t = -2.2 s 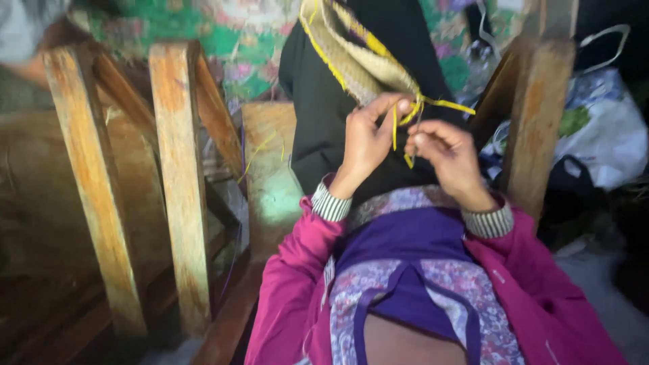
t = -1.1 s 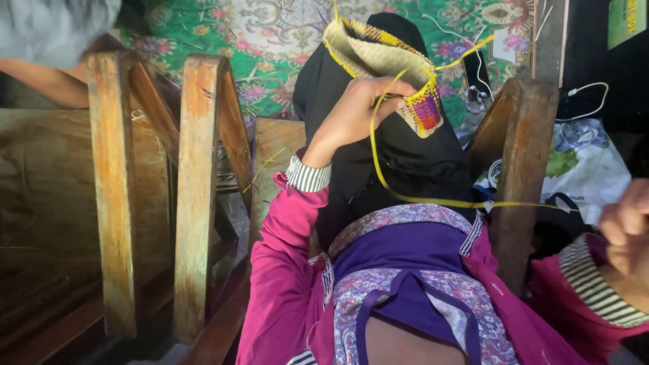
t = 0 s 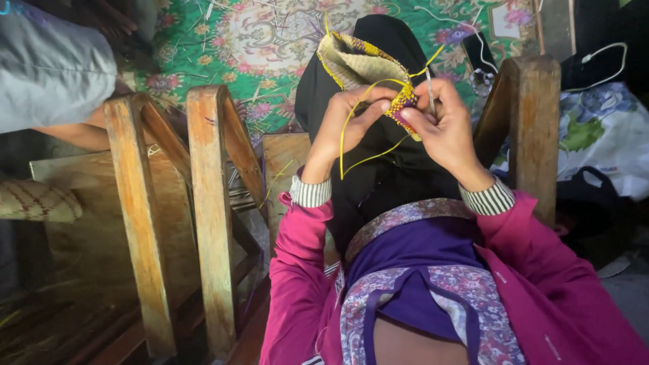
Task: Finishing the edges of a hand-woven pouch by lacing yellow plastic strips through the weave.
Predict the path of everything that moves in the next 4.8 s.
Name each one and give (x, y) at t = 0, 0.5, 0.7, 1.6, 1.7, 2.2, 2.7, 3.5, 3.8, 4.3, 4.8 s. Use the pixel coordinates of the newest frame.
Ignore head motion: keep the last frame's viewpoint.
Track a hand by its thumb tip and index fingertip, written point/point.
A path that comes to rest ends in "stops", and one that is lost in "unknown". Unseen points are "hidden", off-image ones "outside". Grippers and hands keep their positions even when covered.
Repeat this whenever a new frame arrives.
multicolored checked woven pouch: (373, 75) (375, 84) (379, 84) (373, 69) (381, 72) (403, 74) (403, 76) (403, 78) (411, 78) (419, 82) (414, 76)
long yellow plastic strip: (347, 170) (349, 184) (354, 187) (406, 179) (419, 177) (415, 170) (427, 157) (446, 175) (414, 170) (409, 160) (432, 181)
small metal lacing needle: (430, 91) (413, 106) (408, 116) (444, 133) (448, 135) (443, 158) (456, 140) (477, 110) (468, 109) (468, 104) hidden
left hand: (387, 106)/(394, 96) (396, 105)/(398, 94) (397, 105)/(397, 94) (407, 133)/(413, 115) (412, 131)/(418, 121) (415, 124)/(414, 128) (416, 123)/(415, 125) (415, 137)/(413, 127) (410, 142)/(414, 132) (407, 145)/(407, 134) (412, 137)/(413, 128)
right hand: (403, 112)/(415, 94) (420, 113)/(410, 100) (413, 125)/(410, 113) (450, 147)/(456, 132) (438, 145)/(442, 133) (437, 138)/(431, 140) (444, 130)/(434, 132) (448, 115)/(451, 115) (443, 116)/(443, 115) (448, 117)/(445, 112) (436, 128)/(435, 128)

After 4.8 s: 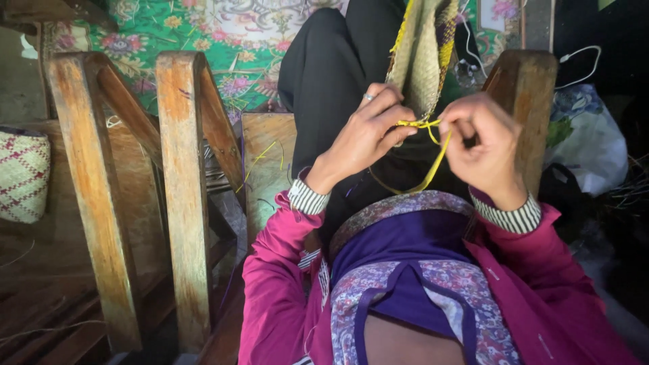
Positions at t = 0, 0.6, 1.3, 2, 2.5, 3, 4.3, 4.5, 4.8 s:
multicolored checked woven pouch: (423, 59) (402, 53) (412, 58) (421, 54) (428, 53) (440, 53) (432, 67) (421, 75) (416, 106)
long yellow plastic strip: (431, 174) (411, 182) (470, 168) (484, 168) (412, 189) (400, 192) (400, 183) (361, 186) (372, 210)
small metal lacing needle: hidden hidden (487, 87) (497, 101) hidden hidden hidden hidden hidden
left hand: (414, 126)/(416, 116) (415, 112)/(409, 101) (409, 126)/(413, 115) (408, 130)/(412, 125) (395, 129)/(401, 128) (396, 130)/(399, 129) (401, 142)/(406, 129) (393, 128)/(403, 115) (393, 121)/(400, 115)
right hand: (440, 118)/(440, 118) (421, 126)/(415, 135) (449, 97)/(450, 96) (467, 105)/(469, 106) (526, 135)/(493, 92) (455, 127)/(431, 113) (465, 120)/(436, 118) (456, 100)/(431, 103) (447, 101)/(422, 106)

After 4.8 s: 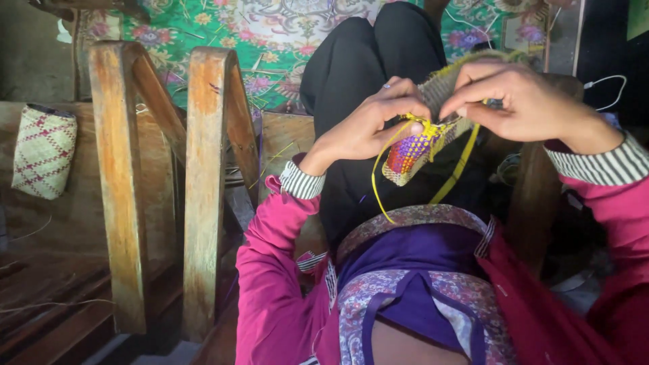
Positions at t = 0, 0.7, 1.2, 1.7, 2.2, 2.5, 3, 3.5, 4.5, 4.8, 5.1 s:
multicolored checked woven pouch: (441, 117) (394, 69) (399, 75) (397, 74) (390, 75) (387, 75) (393, 72) (394, 71) (393, 74) stops
long yellow plastic strip: (387, 215) (411, 173) (417, 185) (419, 182) (412, 167) (398, 175) (390, 177) stops
small metal lacing needle: hidden (434, 98) (432, 99) (428, 115) (424, 129) (416, 127) (402, 122) (405, 119) (414, 120) stops
left hand: (418, 129)/(426, 123) (403, 125)/(407, 112) (403, 136)/(406, 124) (400, 131)/(405, 118) (400, 117)/(403, 109) (398, 118)/(397, 110) (397, 112)/(403, 106) (396, 114)/(401, 101) (399, 114)/(402, 101) (406, 119)/(404, 103) (398, 108)/(401, 106)
right hand: (471, 114)/(446, 117) (453, 114)/(439, 111) (447, 118)/(427, 114) (451, 106)/(426, 102) (432, 131)/(424, 120) (424, 122)/(416, 115) (406, 128)/(405, 125) (409, 129)/(408, 124) (420, 128)/(415, 118) stops

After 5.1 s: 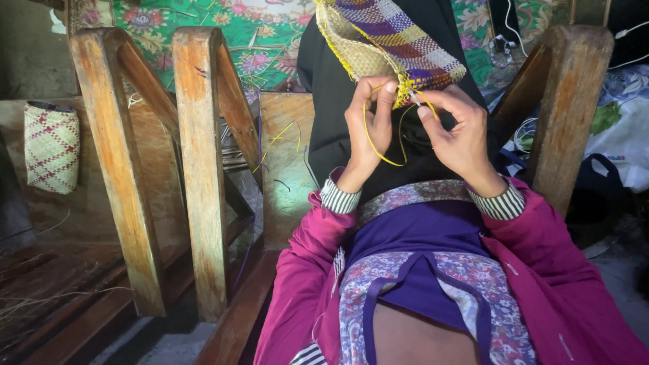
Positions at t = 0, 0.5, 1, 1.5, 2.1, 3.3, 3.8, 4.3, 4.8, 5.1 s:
multicolored checked woven pouch: (387, 49) (392, 51) (396, 50) (389, 45) (463, 67) (476, 76) (424, 62) (440, 40) (439, 68) (443, 117)
long yellow plastic strip: (385, 160) (385, 155) (376, 165) (394, 145) (368, 154) (358, 151) (385, 177) (380, 151) (428, 179) (445, 153)
small metal lacing needle: (416, 100) (411, 111) (413, 109) (461, 112) hidden hidden hidden hidden hidden hidden
left hand: (394, 85)/(398, 81) (395, 82)/(398, 93) (396, 86)/(402, 90) (406, 108)/(412, 90) (388, 114)/(393, 111) (371, 124)/(373, 123) (391, 125)/(391, 117) (399, 119)/(397, 111) (415, 111)/(425, 97) (428, 107)/(429, 97)
right hand: (420, 109)/(415, 98) (416, 114)/(413, 111) (418, 112)/(415, 108) (473, 116)/(471, 107) (434, 114)/(416, 111) (414, 127)/(401, 126) (418, 102)/(406, 109) (435, 91)/(417, 103) (444, 83)/(426, 88) (454, 71)/(442, 80)

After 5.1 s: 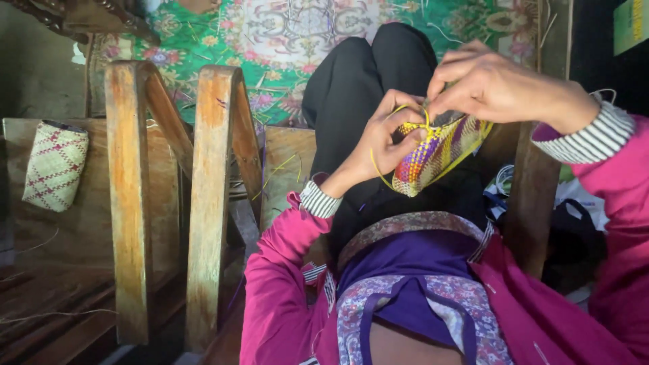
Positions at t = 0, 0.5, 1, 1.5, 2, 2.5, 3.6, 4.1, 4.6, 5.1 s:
multicolored checked woven pouch: (436, 144) (436, 151) (437, 154) (440, 159) (455, 165) (440, 161) (406, 94) (376, 87) (381, 87) (375, 90)
long yellow plastic strip: (438, 176) (424, 204) (406, 207) (404, 211) (437, 210) (404, 209) (413, 112) (417, 63) (415, 76) (411, 161)
small metal lacing needle: hidden hidden hidden hidden hidden hidden hidden hidden (413, 142) (443, 207)
left hand: (424, 135)/(425, 126) (424, 123)/(431, 124) (430, 130)/(428, 126) (438, 134)/(442, 128) (448, 136)/(449, 131) (442, 145)/(442, 136) (403, 168)/(395, 170) (383, 132)/(381, 136) (410, 131)/(408, 136) (381, 122)/(378, 123)
right hand: (445, 108)/(435, 114) (453, 109)/(442, 117) (461, 113)/(446, 110) (474, 122)/(456, 118) (462, 120)/(459, 123) (454, 124)/(440, 113) unknown

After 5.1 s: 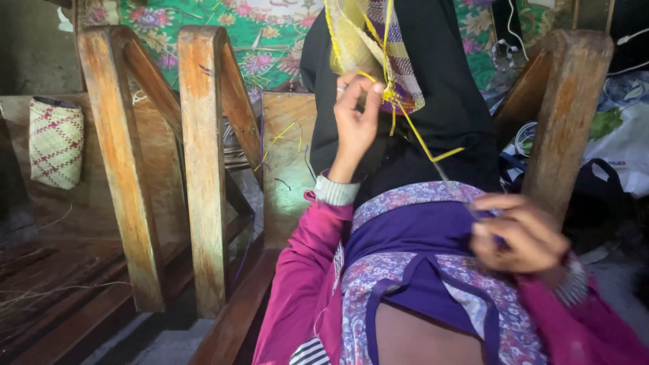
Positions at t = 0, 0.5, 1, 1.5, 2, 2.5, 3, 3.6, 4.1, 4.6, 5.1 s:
multicolored checked woven pouch: (375, 56) (382, 55) (375, 61) (366, 76) (366, 76) (366, 76) (366, 77) (365, 79) (363, 79) (367, 79) (368, 80)
long yellow plastic strip: (418, 137) (459, 111) (429, 69) (363, 90) (390, 125) (409, 141) (432, 175) (402, 151) (406, 160) (414, 167) (392, 157)
small metal lacing needle: (453, 188) (468, 60) hidden hidden hidden hidden hidden hidden hidden hidden hidden
left hand: (384, 92)/(380, 94) (408, 107)/(405, 106) (386, 95)/(385, 101) (337, 71)/(351, 75) (326, 69)/(335, 55) (382, 97)/(382, 57) (390, 101)/(390, 97) (395, 96)/(391, 100) (391, 111)/(390, 103) (407, 115)/(399, 102) (395, 102)/(396, 100)
right hand: (483, 223)/(485, 209) (518, 66)/(527, 62) (408, 109)/(411, 97) (421, 159)/(418, 159) (395, 124)/(404, 109) (439, 177)/(433, 177) (394, 115)/(403, 110) (413, 175)/(410, 178) (420, 196)/(413, 201) (431, 213)/(421, 216) (498, 58)/(454, 33)

